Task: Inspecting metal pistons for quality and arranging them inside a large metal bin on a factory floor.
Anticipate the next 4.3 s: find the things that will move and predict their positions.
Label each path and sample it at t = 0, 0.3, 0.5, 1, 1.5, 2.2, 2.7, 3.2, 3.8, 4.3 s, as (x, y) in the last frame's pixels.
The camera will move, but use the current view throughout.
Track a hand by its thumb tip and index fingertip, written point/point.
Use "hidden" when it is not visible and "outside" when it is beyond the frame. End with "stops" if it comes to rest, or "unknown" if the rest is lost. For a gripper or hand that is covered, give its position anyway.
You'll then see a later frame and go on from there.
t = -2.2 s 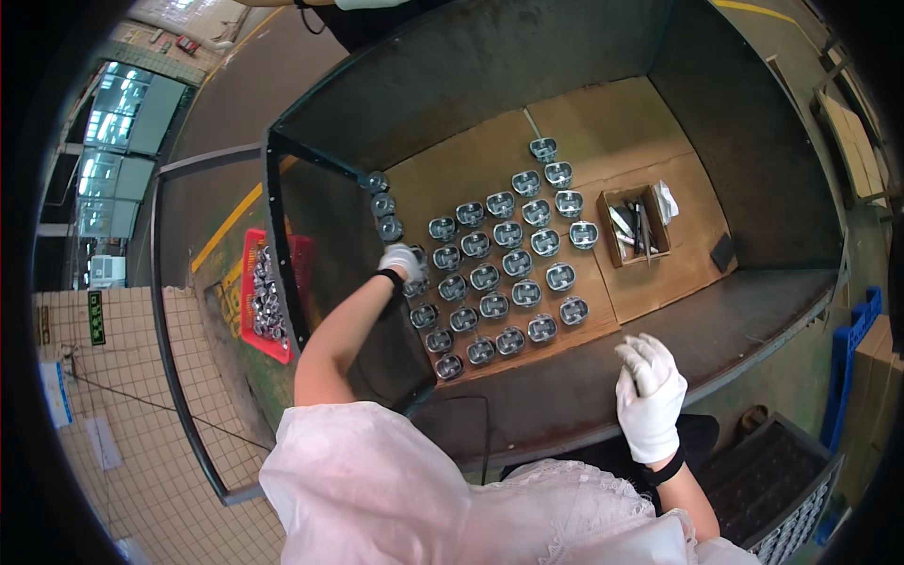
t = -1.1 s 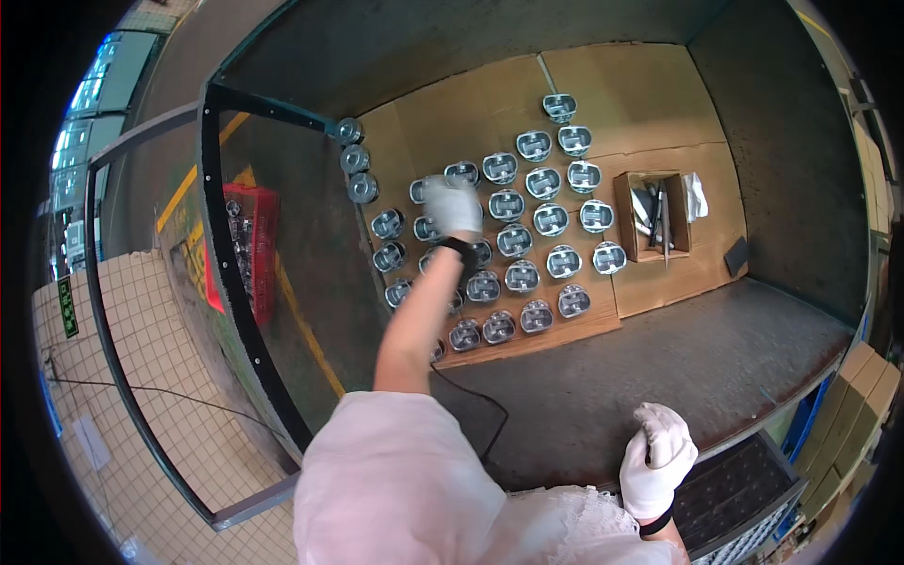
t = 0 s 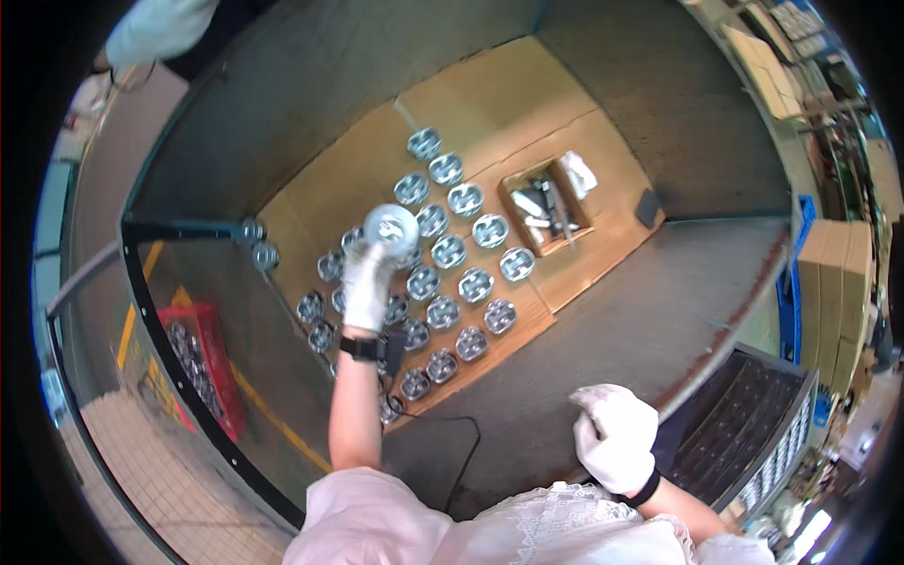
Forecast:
silver metal piston: (391, 230) (654, 305) (716, 387) (754, 443) (763, 425) (767, 438) (770, 439) (759, 429) stops
left hand: (381, 244)/(372, 238) (588, 274)/(588, 251) (676, 327)/(675, 311) (737, 367)/(723, 357) (722, 415)/(705, 393) (736, 437)/(763, 412) (726, 424)/(753, 406) (722, 420)/(748, 397) (722, 431)/(749, 408) (729, 429)/(752, 406)
right hand: (591, 411)/(581, 400) (593, 414)/(599, 384) (703, 409)/(726, 381) (739, 427)/(738, 391) (749, 421)/(743, 391) (750, 414)/(737, 390) (765, 426)/(754, 405) (733, 425)/(746, 399) (741, 418)/(729, 404) (727, 404)/(721, 402)

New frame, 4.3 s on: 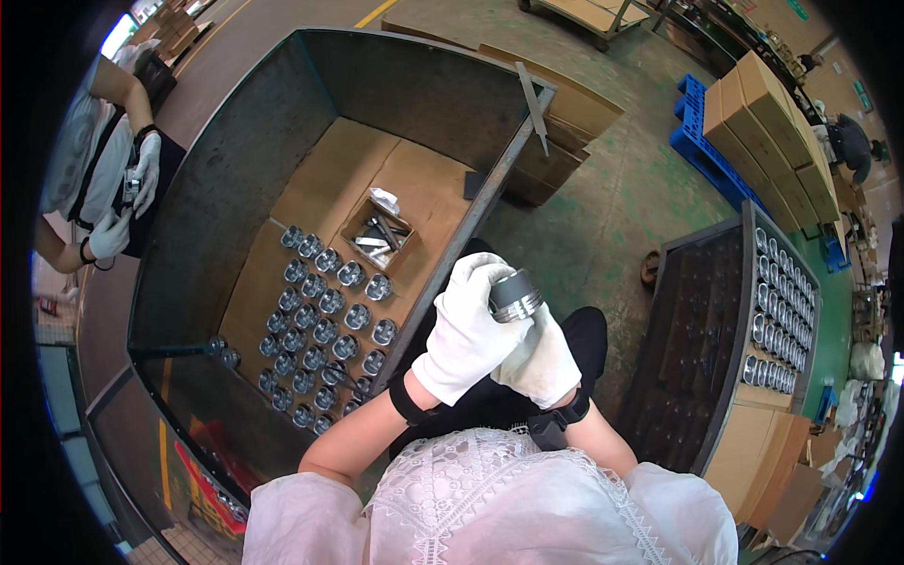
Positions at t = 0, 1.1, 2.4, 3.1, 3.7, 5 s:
silver metal piston: (514, 297) (516, 296) (521, 291) (532, 309) (524, 313) (414, 297)
left hand: (520, 312)/(509, 274) (520, 322)/(504, 280) (472, 297)/(476, 272) (538, 334)/(512, 291) (528, 332)/(506, 290) (409, 299)/(407, 299)
right hand: (538, 293)/(497, 292) (553, 286)/(516, 280) (499, 304)/(546, 284) (554, 291)/(513, 277) (542, 290)/(505, 277) (438, 300)/(417, 285)

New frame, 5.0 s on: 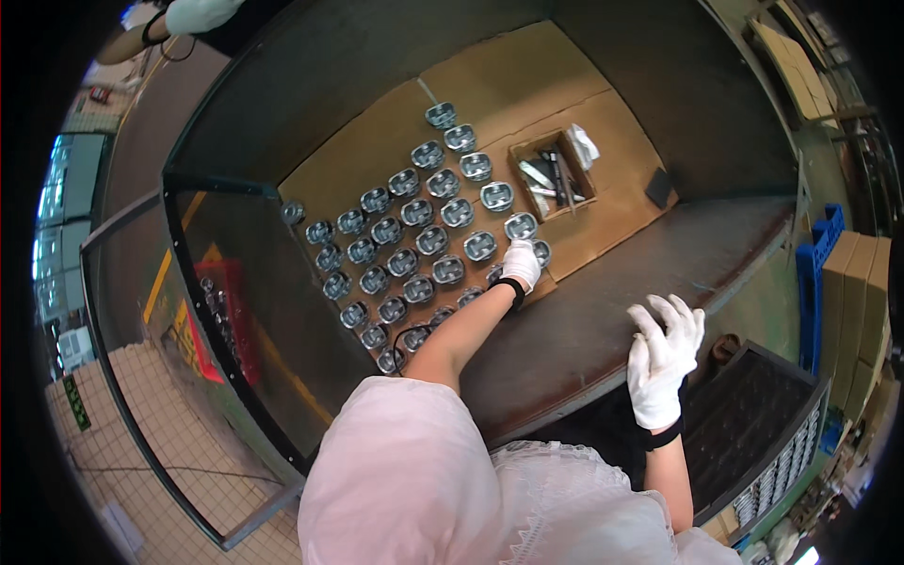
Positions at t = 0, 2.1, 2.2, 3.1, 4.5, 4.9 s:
silver metal piston: (538, 253) hidden hidden (555, 276) stops
silver metal piston: (292, 212) (590, 330) (655, 403) (781, 441) (723, 368) (716, 367)
left hand: (533, 252)/(529, 249) (574, 240)/(593, 241) (651, 298)/(652, 302) (715, 420)/(705, 373) (631, 290)/(629, 224) (630, 263)/(633, 241)
right hand: (643, 338)/(637, 313) (609, 340)/(617, 304) (647, 356)/(644, 312) (737, 407)/(745, 377) (736, 283)/(730, 251) (691, 338)/(690, 296)

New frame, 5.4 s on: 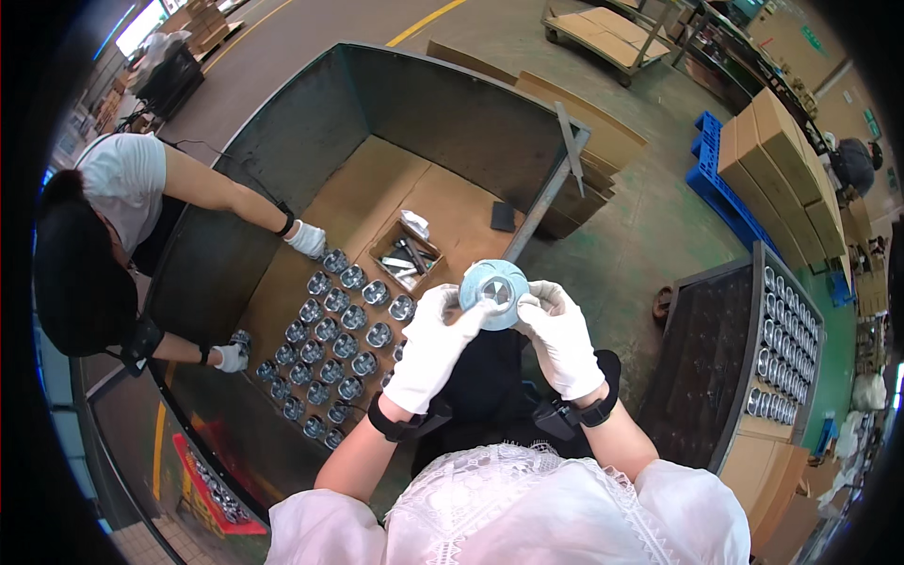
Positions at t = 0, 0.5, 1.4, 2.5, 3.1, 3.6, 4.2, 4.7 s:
silver metal piston: (494, 294) (535, 309) (521, 301) (498, 298) (464, 285) (434, 266) (434, 275) (430, 268)
flat metal file: (569, 145) (569, 145) (569, 145) (569, 145) (559, 136) (502, 206) (500, 288) (561, 137)
left hand: (484, 307)/(465, 296) (539, 331)/(526, 293) (521, 322)/(506, 281) (497, 323)/(479, 288) (472, 299)/(447, 280) (439, 285)/(429, 271) (441, 284)/(432, 265) (443, 287)/(411, 258)
right hand: (521, 305)/(522, 287) (558, 309)/(514, 299) (526, 324)/(558, 285) (559, 221)/(576, 210) (567, 152)/(579, 145) (550, 275)/(538, 237) (550, 345)/(529, 310) (566, 159)/(569, 154)

